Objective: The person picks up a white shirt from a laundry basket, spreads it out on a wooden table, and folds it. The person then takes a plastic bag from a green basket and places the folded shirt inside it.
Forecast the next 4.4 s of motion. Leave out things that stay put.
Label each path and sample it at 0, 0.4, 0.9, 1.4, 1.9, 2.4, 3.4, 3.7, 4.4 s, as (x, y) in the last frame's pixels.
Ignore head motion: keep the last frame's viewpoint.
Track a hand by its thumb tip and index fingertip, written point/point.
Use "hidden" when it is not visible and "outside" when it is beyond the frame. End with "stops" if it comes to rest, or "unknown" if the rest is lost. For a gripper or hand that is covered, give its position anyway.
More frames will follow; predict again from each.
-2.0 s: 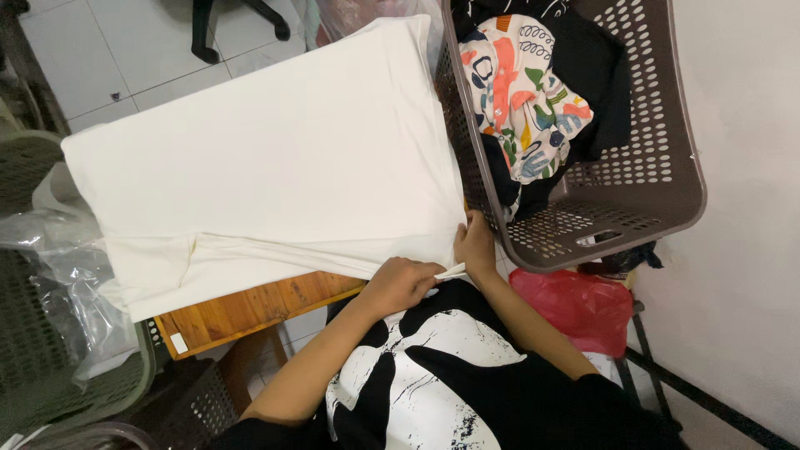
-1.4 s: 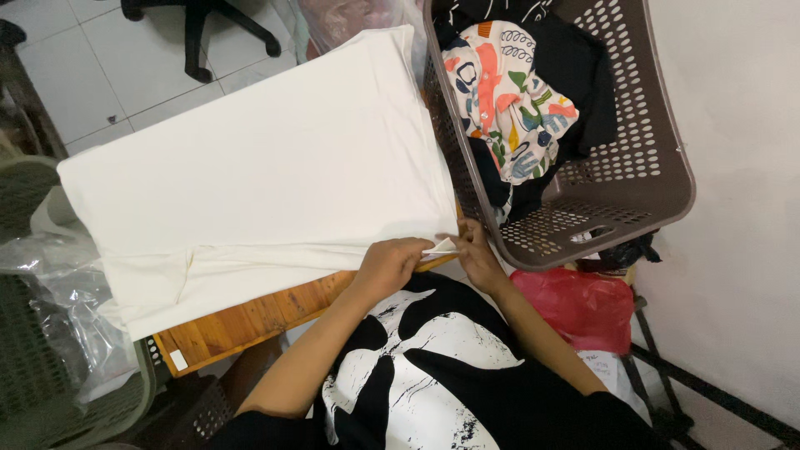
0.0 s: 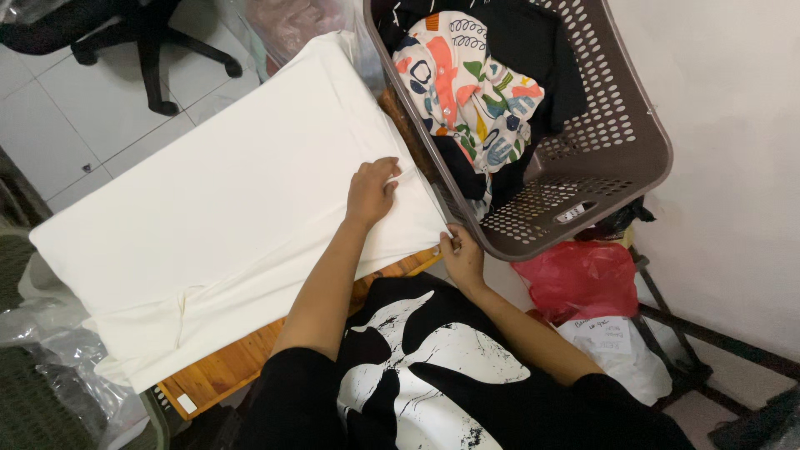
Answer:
white shirt: (248, 219) (250, 214) (249, 208) (244, 211) (242, 210) (242, 211) (229, 222) (232, 229) (223, 243)
left hand: (395, 183)/(397, 178) (407, 186)/(420, 181) (416, 182)/(422, 177) (424, 191)/(424, 183) (429, 183)/(426, 171) (424, 177)/(425, 173) (320, 276)/(290, 257) (317, 296)/(265, 286) (264, 310)/(232, 285)
right hand: (443, 237)/(445, 230) (442, 238)/(446, 226) (435, 231)/(443, 224) (443, 230)/(447, 229) (444, 232)/(452, 234) (446, 234)/(449, 229) (379, 218)/(374, 187) (388, 209)/(381, 180) (311, 289)/(291, 270)

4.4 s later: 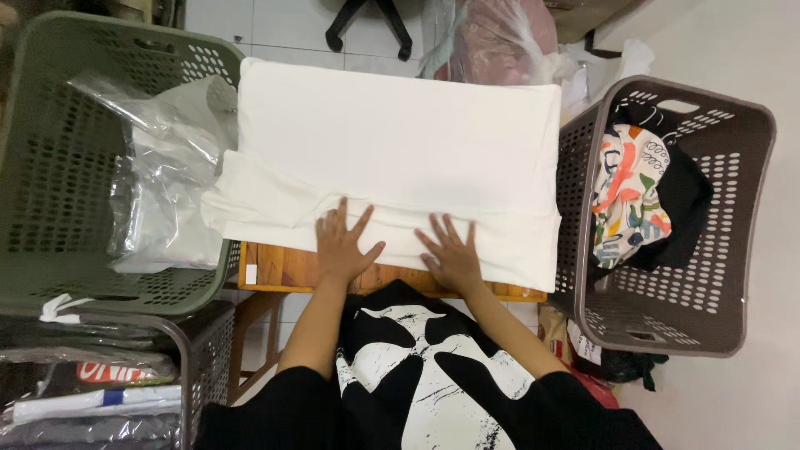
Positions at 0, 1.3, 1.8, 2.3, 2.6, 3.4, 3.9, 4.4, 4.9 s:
left hand: (384, 244)/(370, 208) (389, 239)/(392, 209) (387, 241)/(390, 210) (381, 238)/(373, 211) (382, 246)/(369, 217) (425, 269)/(426, 224) (420, 252)/(424, 226) (419, 253)/(424, 226) (429, 265)/(433, 234)
right hand: (423, 254)/(419, 229) (442, 252)/(450, 227) (474, 261)/(493, 234) (416, 251)/(425, 219) (429, 277)/(429, 249) (452, 277)/(463, 247) (471, 240)/(477, 215) (536, 261)/(542, 237) (484, 260)/(492, 231)

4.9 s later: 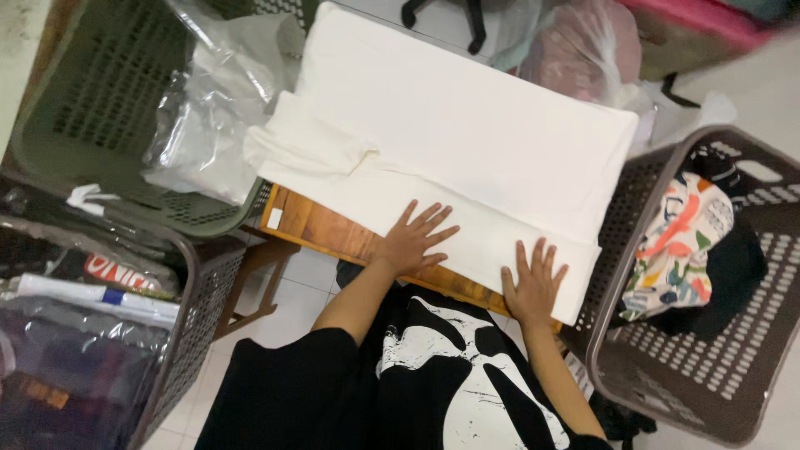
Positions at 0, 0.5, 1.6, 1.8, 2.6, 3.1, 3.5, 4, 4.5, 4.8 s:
white shirt: (438, 160) (430, 161) (383, 139) (377, 140) (384, 136) (411, 144) (414, 147) (426, 148) (425, 140) (431, 145)
left hand: (449, 258)/(461, 228) (364, 235)/(369, 206) (285, 237)/(273, 202) (283, 236)/(270, 203) (290, 211)/(281, 192) (296, 170)/(288, 163) (294, 175)/(284, 153) (320, 157)/(316, 125) (334, 188)/(331, 154) (318, 189)/(325, 163)
right hand: (504, 269)/(521, 242) (517, 266)/(533, 238) (338, 124)/(337, 116) (357, 94)/(357, 93) (326, 158)/(318, 152) (384, 193)/(376, 182) (383, 207)/(383, 196) (401, 169)/(410, 178) (346, 205)/(359, 170) (442, 223)/(467, 199)

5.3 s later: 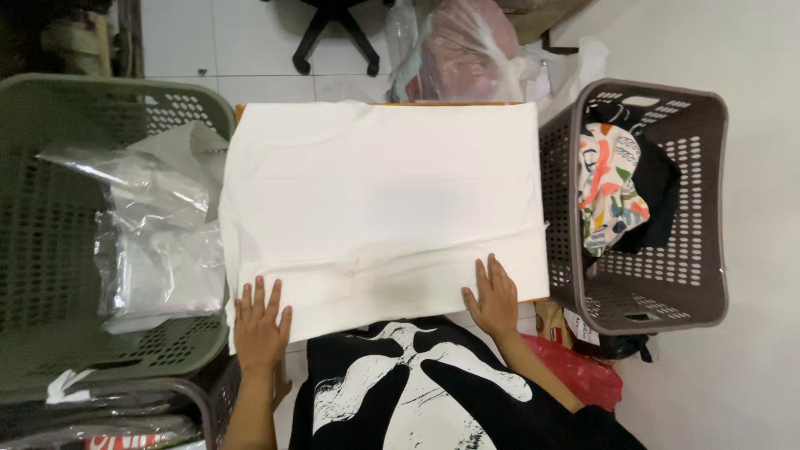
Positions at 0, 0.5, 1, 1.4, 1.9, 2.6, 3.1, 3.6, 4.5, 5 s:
white shirt: (385, 215) (394, 216) (398, 210) (393, 205) (366, 215) (369, 215) (383, 210) (386, 211) (388, 227) (394, 248)
left hand: (288, 309)/(277, 280) (311, 286)/(295, 261) (278, 276)/(252, 262) (228, 283)/(228, 289) (165, 287)/(166, 298) (325, 268)/(315, 240) (289, 165)/(285, 153) (323, 119)/(347, 109) (231, 150)/(226, 141) (216, 221)/(225, 199)
right hand: (467, 288)/(481, 259) (497, 258)/(514, 230) (508, 259)/(525, 232) (503, 256)/(522, 231) (462, 260)/(481, 232) (492, 261)/(505, 240) (508, 195)/(514, 171) (518, 141)/(516, 120) (572, 165)/(548, 146) (573, 195)/(546, 168)

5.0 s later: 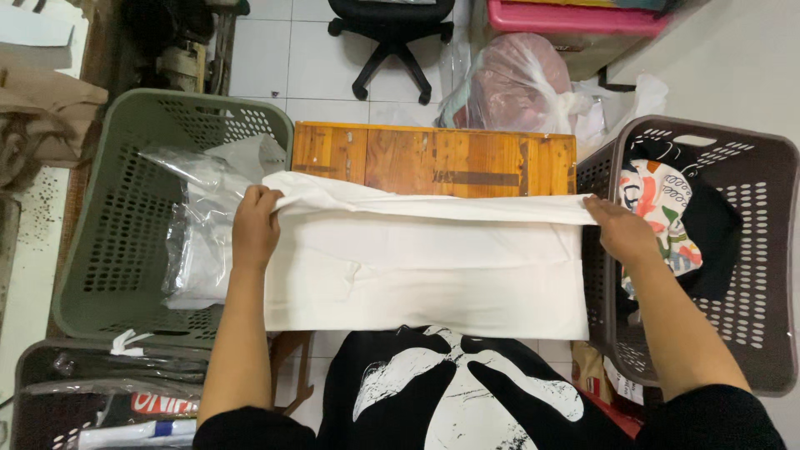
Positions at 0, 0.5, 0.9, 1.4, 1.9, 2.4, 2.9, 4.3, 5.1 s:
left hand: (269, 215)/(279, 197) (281, 290)/(295, 277) (290, 303)/(307, 285) (292, 311)/(309, 284) (322, 264)/(317, 261) (329, 220)/(316, 202) (357, 220)/(345, 199) (347, 222)/(335, 199) (413, 251)/(404, 221)
right hand: (615, 231)/(587, 201) (584, 262)/(569, 241) (583, 264)/(574, 239) (583, 269)/(577, 240) (550, 257)/(556, 227) (525, 247)/(549, 233) (421, 241)/(413, 218) (539, 214)/(556, 193) (535, 250)/(555, 233)

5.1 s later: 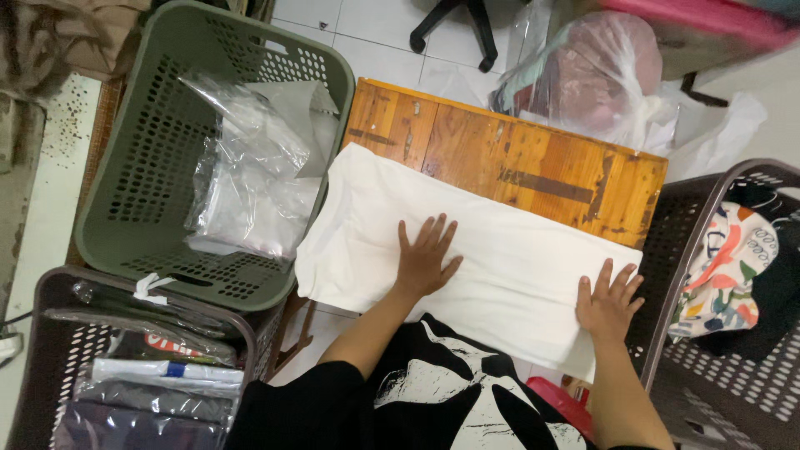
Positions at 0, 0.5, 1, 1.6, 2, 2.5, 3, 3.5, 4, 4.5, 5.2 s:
white shirt: (462, 265) (459, 264) (458, 250) (457, 245) (458, 247) (456, 248) (449, 241) (454, 241) (460, 242) (469, 217) (469, 224)
left hand: (460, 255)/(456, 221) (355, 173)/(343, 163) (390, 159)/(378, 131) (347, 253)/(336, 225) (351, 257)/(332, 231) (363, 283)/(363, 261) (362, 222)/(358, 215) (396, 174)/(381, 156) (407, 218)/(413, 189) (442, 215)/(453, 185) (427, 235)/(425, 204)
right hand: (586, 278)/(611, 263) (585, 275)/(611, 262) (587, 270)/(613, 256) (528, 286)/(551, 258) (529, 286)/(552, 257) (429, 266)/(423, 239) (439, 244)/(448, 244) (450, 218)/(465, 214) (464, 255)/(476, 225) (604, 337)/(634, 332) (603, 319)/(621, 325)

